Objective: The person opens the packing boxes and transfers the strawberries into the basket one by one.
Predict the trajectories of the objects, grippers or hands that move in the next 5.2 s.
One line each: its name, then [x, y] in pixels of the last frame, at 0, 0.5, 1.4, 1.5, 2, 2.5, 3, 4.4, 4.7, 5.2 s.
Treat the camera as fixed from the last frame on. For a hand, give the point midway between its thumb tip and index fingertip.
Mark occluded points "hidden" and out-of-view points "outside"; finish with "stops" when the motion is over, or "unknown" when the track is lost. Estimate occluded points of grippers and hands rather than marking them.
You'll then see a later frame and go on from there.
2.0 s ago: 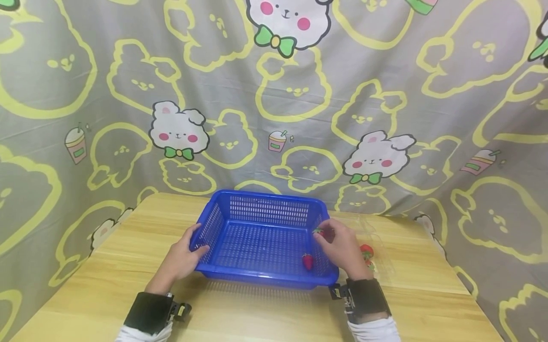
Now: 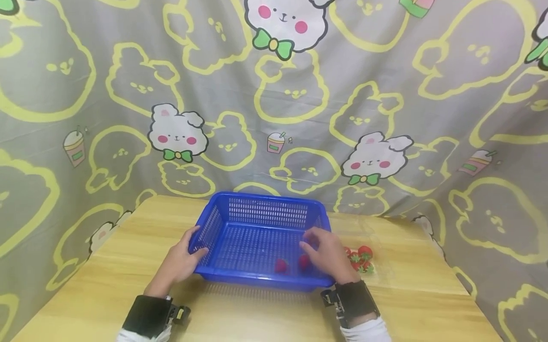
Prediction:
large round red strawberry: [365, 253] [365, 253] [365, 253] [365, 253] [364, 247] [359, 251] [358, 251] [359, 240] stops
left hand: [199, 239] [202, 238] [203, 238] [203, 238] [203, 237] [203, 237] [203, 237] [211, 237] stops
right hand: [302, 244] [307, 240] [362, 241] [360, 243] [357, 246] [359, 251] [357, 254] [361, 238] [364, 235] [363, 231]

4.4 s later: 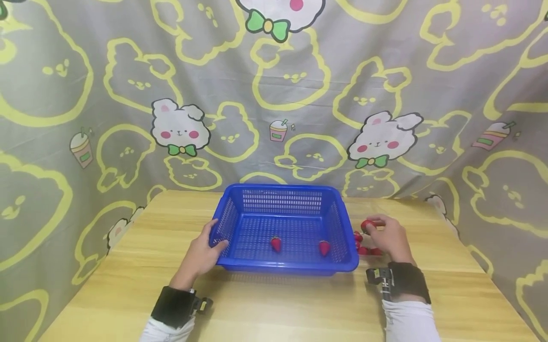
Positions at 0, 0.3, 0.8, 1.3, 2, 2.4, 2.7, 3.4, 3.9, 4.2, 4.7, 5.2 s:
large round red strawberry: [367, 226] [369, 224] [369, 222] [370, 220] [366, 216] [366, 216] [364, 217] [362, 218] [358, 221] [354, 222] [346, 222] [335, 227]
right hand: [369, 224] [372, 221] [371, 217] [370, 217] [366, 214] [365, 213] [363, 213] [363, 215] [360, 215] [355, 215] [344, 217] [335, 219]

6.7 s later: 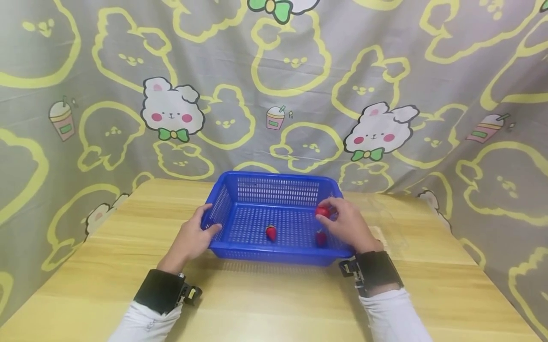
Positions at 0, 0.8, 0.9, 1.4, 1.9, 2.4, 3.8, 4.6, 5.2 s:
large round red strawberry: [323, 213] [290, 240] stops
small red strawberry: [375, 241] [375, 241] [375, 241] [375, 241] hidden hidden hidden [370, 221] [371, 210]
right hand: [318, 214] [320, 214] [322, 212] [374, 209] [367, 233] [372, 246] [366, 232] [368, 221] [369, 210]

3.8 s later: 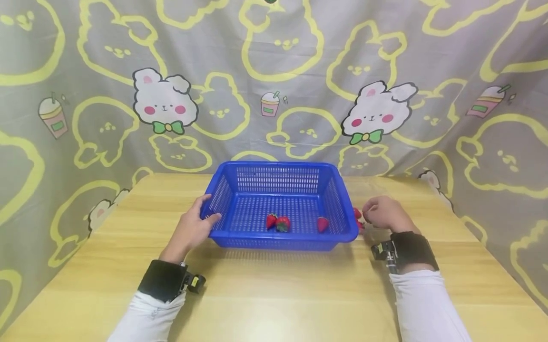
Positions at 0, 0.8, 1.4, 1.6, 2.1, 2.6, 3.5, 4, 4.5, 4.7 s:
small red strawberry: hidden [370, 205] [370, 194] [370, 192] [368, 191] [367, 189] [364, 190] [359, 191] [353, 192] [350, 192]
right hand: [367, 217] [368, 205] [368, 194] [369, 192] [367, 190] [366, 188] [362, 187] [358, 190] [350, 191] [349, 192]

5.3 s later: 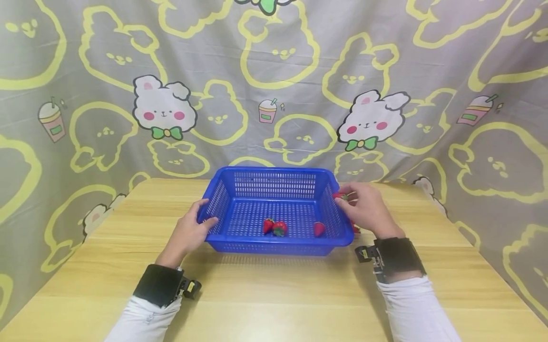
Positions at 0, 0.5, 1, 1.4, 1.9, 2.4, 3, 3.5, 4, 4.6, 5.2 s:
small red strawberry: [339, 197] [331, 199] [324, 202] [322, 204] [317, 231] stops
right hand: [338, 198] [332, 201] [325, 203] [321, 205] [321, 206] [325, 202] [364, 200] [355, 213] [351, 220] [349, 225] [351, 225]

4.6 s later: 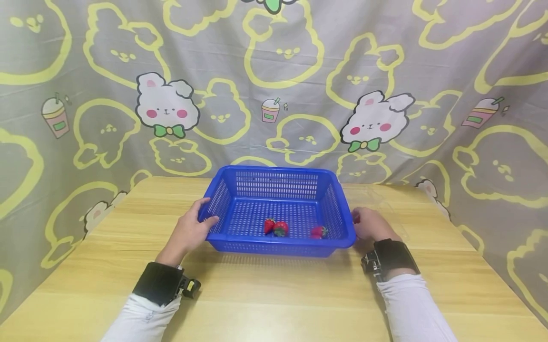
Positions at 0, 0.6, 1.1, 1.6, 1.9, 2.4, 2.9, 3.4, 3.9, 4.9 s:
small red strawberry: hidden [356, 218] [357, 216] [357, 215] [358, 214] [358, 211] [359, 208] [359, 207] stops
right hand: [351, 226] [352, 226] [353, 222] [354, 221] [354, 219] [356, 215] [357, 212] [356, 211] [356, 209] [357, 205]

